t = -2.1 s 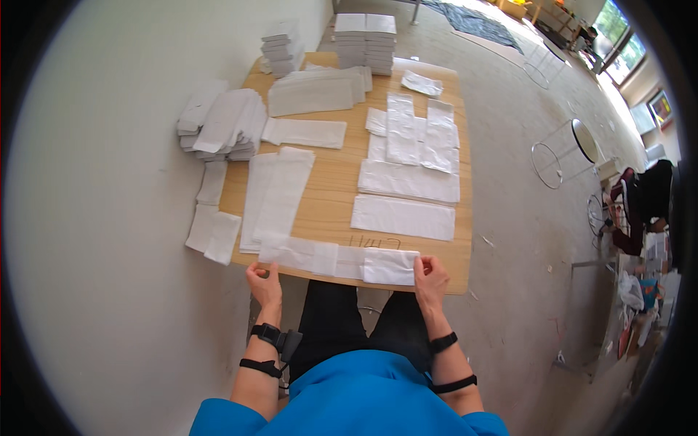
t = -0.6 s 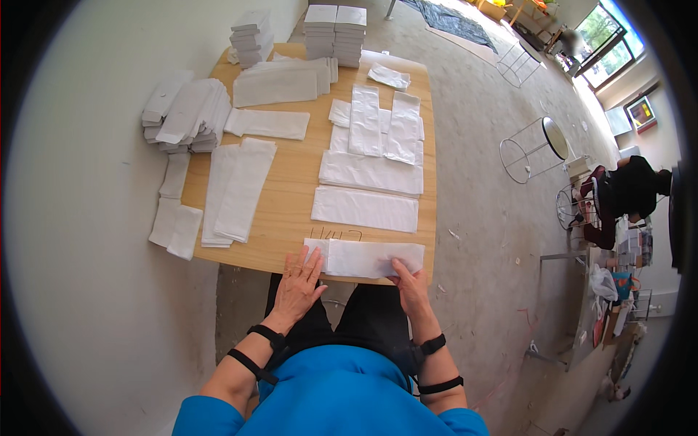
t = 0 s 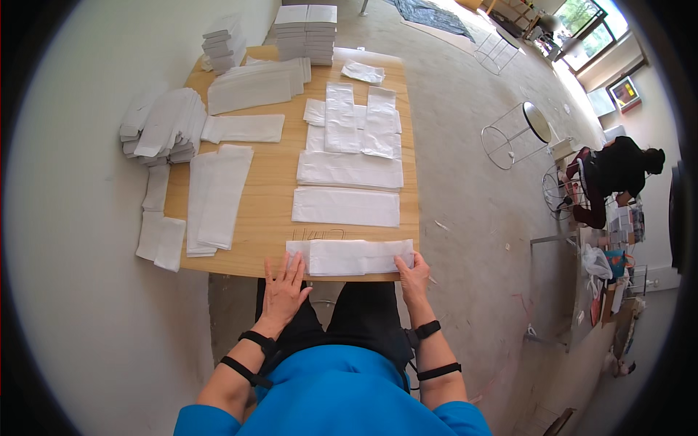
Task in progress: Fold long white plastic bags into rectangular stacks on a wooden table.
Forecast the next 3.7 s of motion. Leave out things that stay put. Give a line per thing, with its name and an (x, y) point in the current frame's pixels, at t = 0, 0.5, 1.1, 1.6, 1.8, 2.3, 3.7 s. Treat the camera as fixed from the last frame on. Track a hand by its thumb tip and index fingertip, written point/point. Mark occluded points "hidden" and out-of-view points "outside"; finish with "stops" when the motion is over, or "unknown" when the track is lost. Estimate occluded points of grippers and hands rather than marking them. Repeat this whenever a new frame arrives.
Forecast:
left hand: (310, 290)/(303, 262) (310, 289)/(304, 261) (304, 262)/(298, 259) (278, 248)/(282, 249) (287, 250)/(289, 248) (310, 264)/(281, 237) (299, 255)/(292, 257)
right hand: (398, 257)/(403, 252) (342, 257)/(341, 247) (333, 257)/(332, 249) (332, 253)/(332, 248) (332, 245)/(327, 246) stops

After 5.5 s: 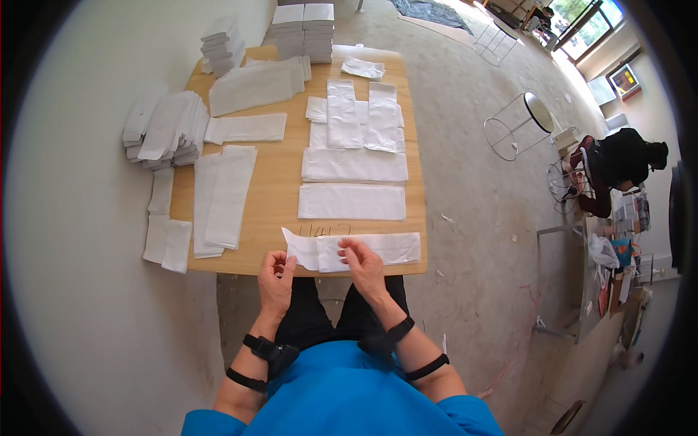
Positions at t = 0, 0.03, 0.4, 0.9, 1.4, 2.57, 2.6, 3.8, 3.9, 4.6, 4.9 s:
long white plastic bag: (358, 251) (359, 250) (367, 248) (368, 249) (368, 250) (373, 250) (372, 250) (375, 248) stops
left hand: (292, 258)/(288, 260) (296, 258)/(291, 260) (341, 266)/(335, 262) (329, 262)/(330, 254) (323, 262)/(325, 254) (327, 278)/(332, 232) (326, 277)/(331, 232) (320, 249)/(323, 247) (320, 249)/(323, 246) (310, 246)/(316, 245) (283, 207)/(287, 207)
right hand: (357, 246)/(351, 240) (348, 247)/(342, 242) (342, 247)/(339, 249) (363, 246)/(365, 248) (361, 248)/(365, 248) (362, 274)/(355, 235) (362, 273)/(355, 235) (364, 256)/(365, 249) (366, 252)/(367, 245) (326, 208)/(333, 206) (329, 205)/(334, 204)

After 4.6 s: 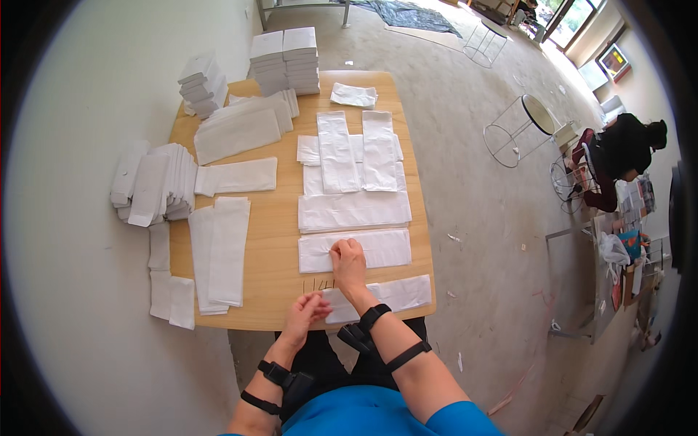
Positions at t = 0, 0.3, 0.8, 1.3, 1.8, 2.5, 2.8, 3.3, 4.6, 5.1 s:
long white plastic bag: (378, 298) (378, 298) (378, 298) (378, 298) (378, 298) (378, 298) (378, 298) (395, 292) stops
long white plastic bag: (356, 250) (355, 249) (356, 249) (326, 265) (317, 313) (322, 301) stops
left hand: (315, 295)/(321, 292) (282, 259)/(287, 257) (314, 246)/(306, 250) (266, 276)/(273, 275) (262, 308)/(263, 308) (270, 298)/(268, 299) (346, 306)/(346, 304) (358, 297)/(362, 297) stops
right hand: (327, 252)/(335, 250) (331, 250)/(335, 248) (334, 248)/(339, 248) (383, 248)/(373, 242) (374, 307)/(374, 305) (377, 296)/(384, 296) (376, 296)/(383, 297) (371, 296)/(375, 294) (391, 296)/(396, 285) (377, 299)/(374, 284)

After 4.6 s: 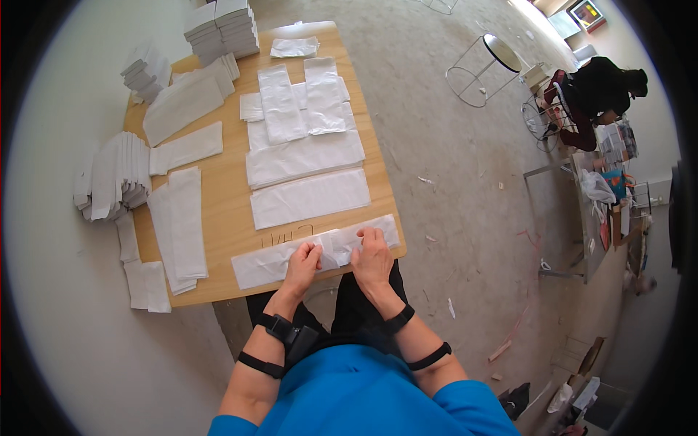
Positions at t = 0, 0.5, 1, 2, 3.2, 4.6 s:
long white plastic bag: (351, 241) (352, 241) (354, 240) (348, 243) (314, 254) (319, 251)
long white plastic bag: (286, 262) (285, 262) (286, 261) (271, 264) (266, 266) (272, 262)
left hand: (320, 246)/(321, 254) (322, 245)/(322, 253) (316, 246)/(316, 253) (339, 255)/(339, 244) (296, 254)/(275, 237) (236, 276)/(224, 274)
right hand: (356, 245)/(360, 233) (341, 249)/(335, 235) (342, 241)/(337, 235) (385, 233)/(396, 232) (343, 242)/(347, 245) (384, 254)/(379, 256)

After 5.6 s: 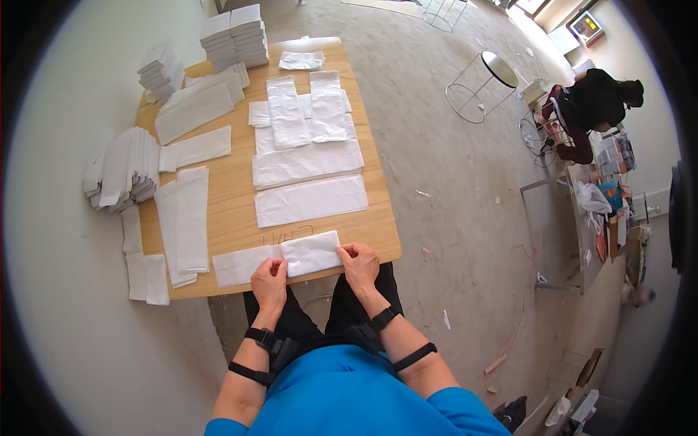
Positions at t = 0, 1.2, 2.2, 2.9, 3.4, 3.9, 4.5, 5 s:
long white plastic bag: (268, 262) (266, 262) (328, 249) (326, 251) (329, 250) (327, 250) (324, 251) (321, 250)
left hand: (285, 262)/(281, 265) (237, 272)/(235, 277) (301, 287)/(279, 256) (297, 291)/(282, 261) (281, 265)/(274, 262) (263, 257)/(265, 259) (267, 259)/(248, 262) (257, 260)/(254, 260)
right hand: (341, 248)/(344, 250) (314, 276)/(317, 270) (377, 235)/(372, 236) (380, 227)/(389, 219) (303, 251)/(301, 247) (298, 248)/(299, 248) (305, 237)/(294, 248) (299, 243)/(289, 252)

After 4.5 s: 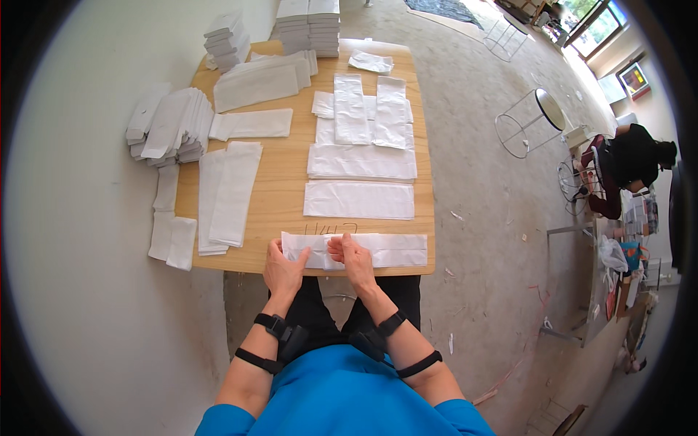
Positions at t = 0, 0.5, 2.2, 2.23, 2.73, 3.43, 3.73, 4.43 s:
long white plastic bag: (361, 251) (359, 250) (373, 249) stops
long white plastic bag: (359, 199) (359, 199) (359, 199) (359, 199) (359, 199) (359, 202) (365, 197) (280, 282)
left hand: (303, 247)/(282, 246) (294, 245)/(291, 245) (329, 260)/(326, 249) (329, 259)/(325, 249) (323, 243)/(321, 241) (309, 196)/(304, 199) (320, 185)/(316, 190) (224, 255)/(243, 241)
right hand: (347, 234)/(332, 242) (340, 238)/(326, 245) (384, 247)/(389, 239) (388, 246)/(393, 239) (361, 226)/(363, 221) (343, 203)/(346, 203) (347, 205)/(346, 219) (345, 243)/(313, 241)

